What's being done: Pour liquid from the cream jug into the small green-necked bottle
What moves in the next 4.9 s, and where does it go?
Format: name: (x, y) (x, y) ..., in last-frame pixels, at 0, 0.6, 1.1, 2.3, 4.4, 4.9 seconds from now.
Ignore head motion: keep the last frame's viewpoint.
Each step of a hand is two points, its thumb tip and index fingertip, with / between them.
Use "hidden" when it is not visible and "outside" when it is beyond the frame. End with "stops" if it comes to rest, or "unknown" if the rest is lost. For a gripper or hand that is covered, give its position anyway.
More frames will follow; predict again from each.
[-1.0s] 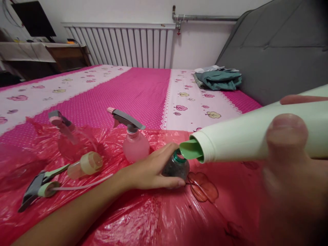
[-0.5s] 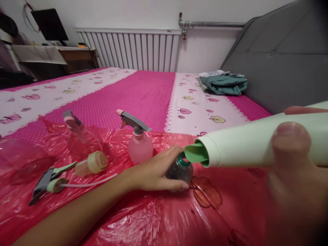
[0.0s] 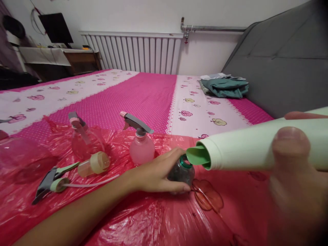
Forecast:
right hand: (291, 131)/(299, 121) (281, 137)/(294, 122) unknown

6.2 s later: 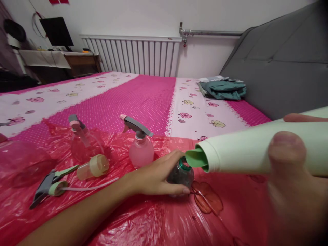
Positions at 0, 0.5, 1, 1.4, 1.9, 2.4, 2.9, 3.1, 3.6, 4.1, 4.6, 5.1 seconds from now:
right hand: (296, 135)/(301, 127) (277, 140)/(293, 125) (285, 131)/(293, 128) (298, 126)/(295, 129) (281, 139)/(292, 123) (308, 132)/(309, 128) (279, 140)/(297, 122) (274, 140)/(293, 122) (281, 140)/(294, 123) (285, 140)/(299, 125) (279, 144)/(299, 124) (290, 138)/(298, 122)

